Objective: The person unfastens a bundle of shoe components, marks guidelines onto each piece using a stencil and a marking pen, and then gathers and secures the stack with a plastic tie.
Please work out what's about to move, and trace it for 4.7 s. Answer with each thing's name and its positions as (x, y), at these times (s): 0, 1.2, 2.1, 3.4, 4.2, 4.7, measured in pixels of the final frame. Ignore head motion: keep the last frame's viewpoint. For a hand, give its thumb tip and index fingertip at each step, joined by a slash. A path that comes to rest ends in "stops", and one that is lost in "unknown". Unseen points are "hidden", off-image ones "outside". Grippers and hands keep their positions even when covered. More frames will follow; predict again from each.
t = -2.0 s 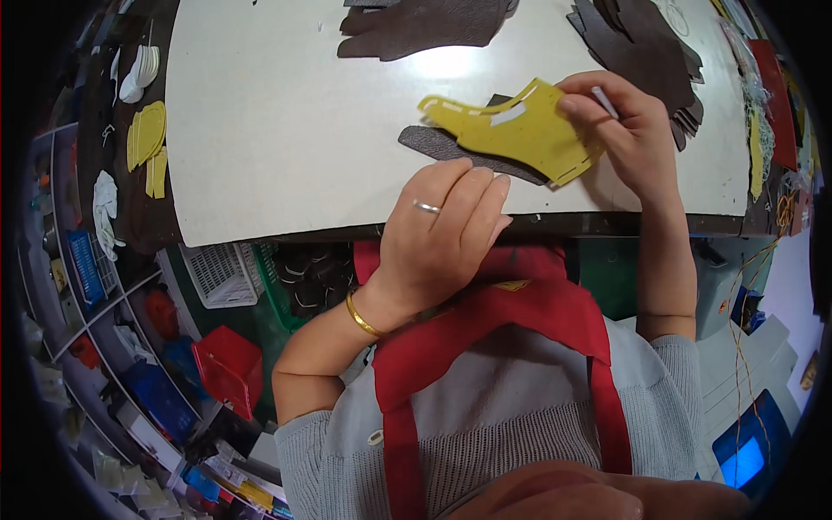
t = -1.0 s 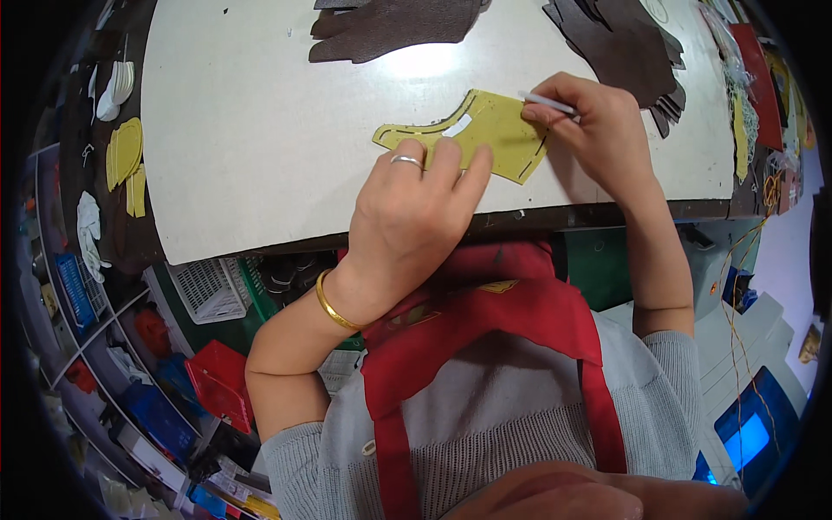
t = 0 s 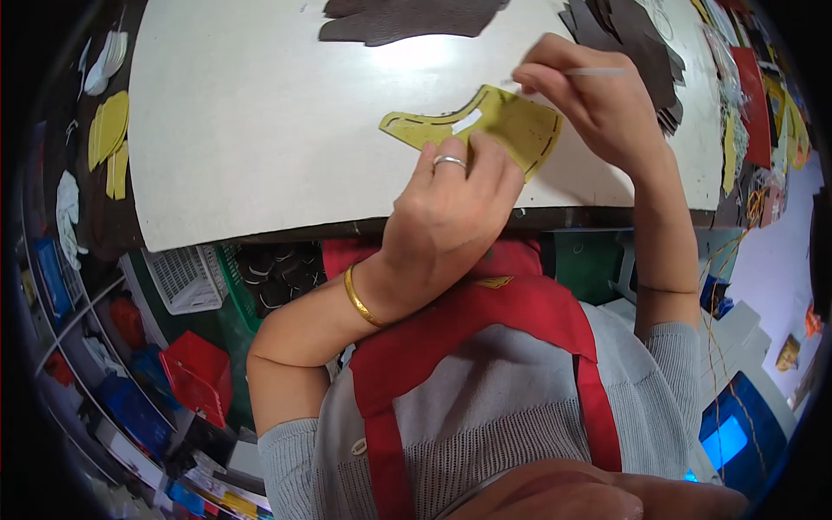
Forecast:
yellow slotted stencil: (497, 127) (617, 61) (499, 127) (431, 124) (504, 124) (502, 116)
silver marking pen: (572, 74) (699, 103) (564, 92) (470, 84) (619, 132) (539, 91)
brown leather shoe piece: (416, 18) (487, 98) hidden hidden hidden hidden
left hand: (478, 181)/(493, 150) (456, 164)/(462, 118) (486, 214)/(478, 153) (509, 195)/(511, 165) (503, 184)/(518, 152) (490, 163)/(507, 133)
right hand: (524, 75)/(532, 70) (659, 80)/(647, 68) (537, 95)/(539, 88) (408, 104)/(431, 94) (573, 119)/(582, 124) (550, 101)/(551, 90)

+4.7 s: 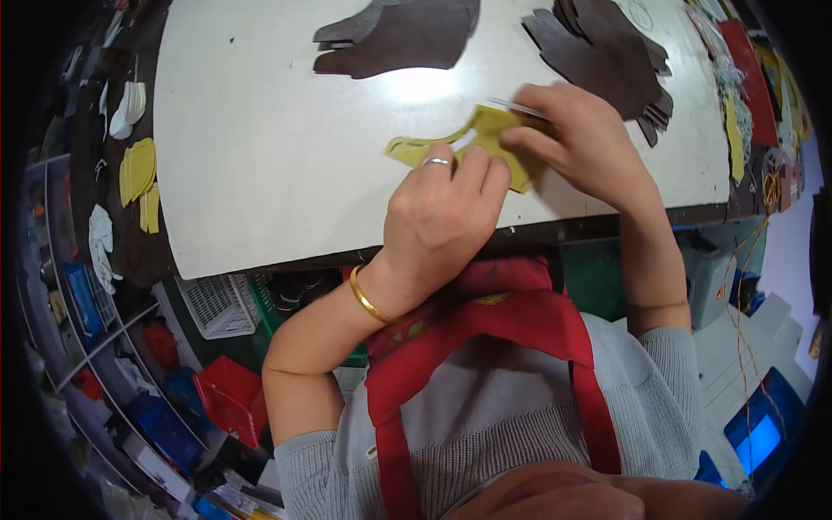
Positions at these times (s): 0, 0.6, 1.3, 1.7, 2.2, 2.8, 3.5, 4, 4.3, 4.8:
yellow slotted stencil: (486, 139) (491, 145) (478, 142) (477, 140) (479, 141) (476, 133) (624, 63) (525, 106) (471, 159) (475, 159)
silver marking pen: (520, 109) (565, 96) (558, 86) (546, 84) (473, 100) (554, 200) (598, 127) (620, 83) (523, 108) (553, 112)
brown leather shoe piece: (406, 42) (450, 127) hidden hidden hidden hidden (601, 64) stops
brown leather shoe piece: hidden hidden hidden hidden hidden hidden (450, 8) (472, 159) (474, 189) hidden
left hand: (479, 186)/(490, 156) (474, 230)/(465, 175) (445, 193)/(457, 162) (467, 198)/(483, 164) (482, 202)/(494, 167) (482, 192)/(490, 163) (426, 46)/(429, 1) (478, 213)/(486, 180) (476, 246)/(456, 194) (449, 206)/(454, 179)
right hand: (530, 118)/(533, 106) (527, 103)/(522, 100) (523, 106)/(526, 97) (519, 78)/(506, 62) (437, 108)/(453, 86) (513, 159)/(534, 163) (659, 70)/(655, 67) (580, 85)/(569, 75) (501, 127)/(492, 116) (522, 129)/(526, 114)

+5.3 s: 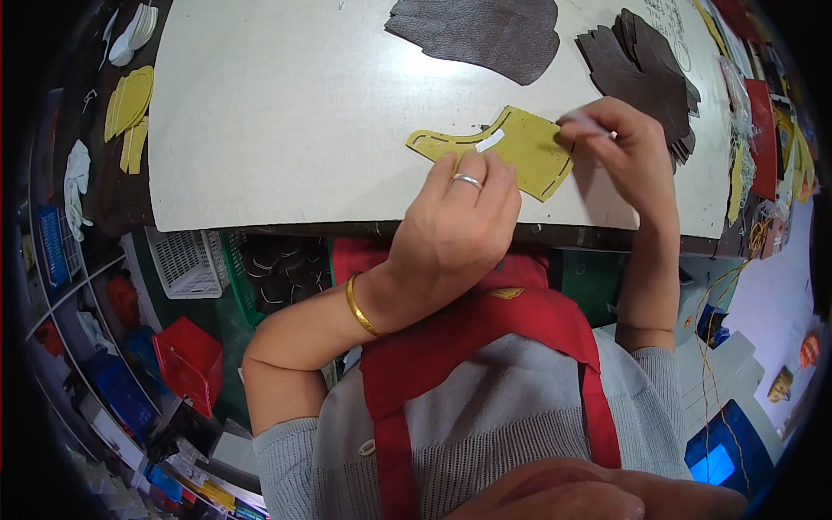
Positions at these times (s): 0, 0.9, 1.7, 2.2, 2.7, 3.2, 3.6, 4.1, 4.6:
yellow slotted stencil: (512, 151) (509, 143) (516, 142) (513, 139) (509, 142) (510, 145) (722, 117) (530, 168) (518, 161)
silver marking pen: (591, 126) (599, 92) (566, 89) (582, 92) (620, 175) (516, 112) (776, 151) (590, 123) (564, 124)
brown leather shoe piece: (484, 44) (484, 44) (484, 44) (484, 44) (484, 44) (484, 44) (514, 128) (502, 139) hidden
left hand: (489, 199)/(502, 171) (500, 200)/(519, 176) (492, 188)/(514, 159) (490, 189)/(532, 160) (497, 188)/(528, 158) (496, 183)/(515, 163) (485, 171)/(507, 136) (498, 239)/(501, 187) (488, 225)/(487, 177)
right hand: (574, 129)/(573, 122) (544, 99)/(556, 96) (580, 88)/(565, 84) (580, 107)/(566, 113) (566, 158)/(578, 161) (548, 119)/(548, 110) (745, 115)/(731, 104) (562, 133)/(554, 122) (546, 133)/(546, 114)

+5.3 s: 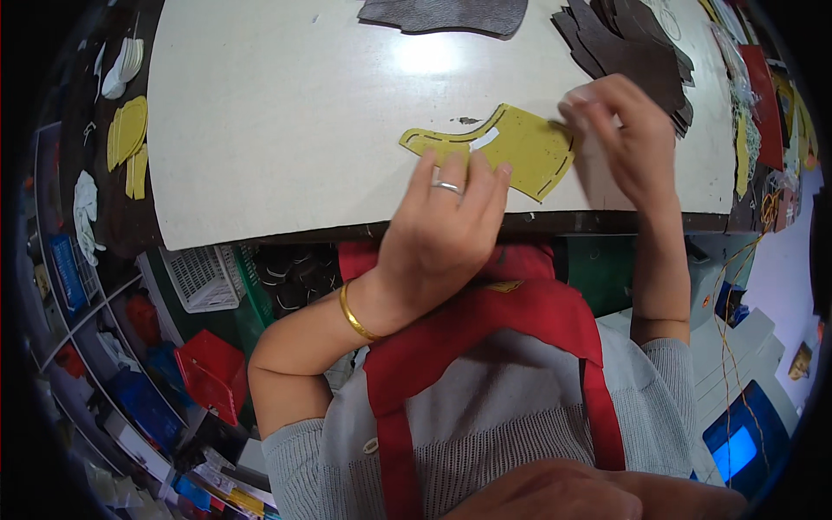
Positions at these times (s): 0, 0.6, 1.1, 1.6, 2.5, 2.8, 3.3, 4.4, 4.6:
yellow slotted stencil: (507, 148) (440, 149) (510, 144) (505, 141) (507, 135) (503, 134) (509, 133) stops
silver marking pen: (585, 104) (489, 126) (619, 140) (601, 120) (569, 88) (584, 90) hidden (622, 139) (627, 147)
left hand: (482, 200)/(503, 170) (512, 215)/(517, 178) (494, 202)/(520, 176) (488, 188)/(501, 168) (489, 224)/(481, 162) (475, 198)/(476, 154) (483, 185)/(501, 151) (501, 193)/(520, 165) (504, 189)/(517, 162)
right hand: (573, 105)/(574, 101) (445, 131)/(468, 112) (590, 124)/(594, 131) (556, 110)/(559, 109) (540, 105)/(536, 97) (548, 102)/(551, 97) (582, 87)/(582, 93) (569, 121)/(580, 130) (577, 130)/(571, 128)

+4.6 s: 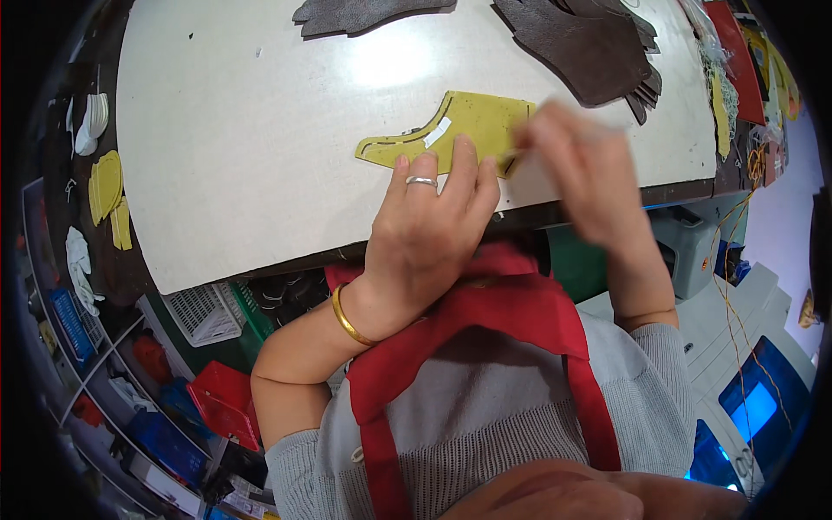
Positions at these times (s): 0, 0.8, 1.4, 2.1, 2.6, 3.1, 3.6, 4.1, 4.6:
yellow slotted stencil: (465, 129) (512, 97) (461, 129) (456, 126) (382, 143) (427, 136) (458, 120) (460, 119) (459, 114)
silver marking pen: (588, 131) (617, 76) (513, 75) (530, 82) (422, 80) (438, 95) (581, 111) (559, 7) (520, 28)
brown leather shoe piece: (374, 13) (445, 140) (417, 125) hidden hidden hidden hidden hidden hidden
left hand: (469, 192)/(479, 163) (442, 213)/(440, 161) (468, 233)/(437, 163) (435, 182)/(450, 145) (461, 188)/(458, 160) (469, 185)/(467, 153) (459, 173)/(468, 145) (452, 170)/(478, 135) (446, 164)/(478, 126)
right hand: (532, 123)/(527, 121) (569, 61)/(558, 55) (477, 85)/(480, 78) (502, 90)/(511, 81) (369, 120)/(382, 112) (400, 110)/(418, 91) (528, 106)/(538, 104) (541, 38)/(516, 47) (522, 57)/(508, 66)

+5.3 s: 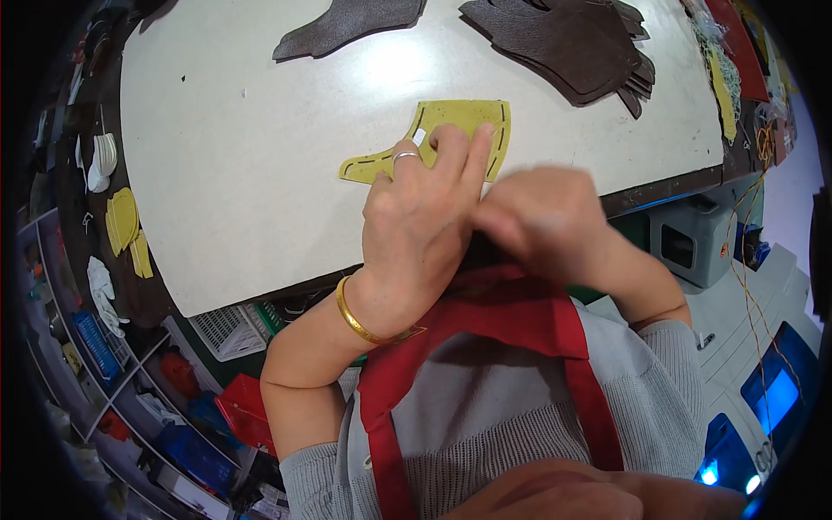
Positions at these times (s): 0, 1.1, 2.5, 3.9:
yellow slotted stencil: (442, 130) (684, 42) (446, 160) (451, 153)
silver marking pen: hidden hidden (515, 116) (576, 85)
brown leather shoe piece: (354, 21) (396, 66) hidden hidden
left hand: (445, 179)/(478, 131) (367, 135)/(379, 107) (429, 221)/(441, 185) (460, 209)/(470, 176)
right hand: (490, 188)/(495, 179) (718, 15)/(700, 1) (497, 119)/(501, 107) (514, 106)/(508, 103)

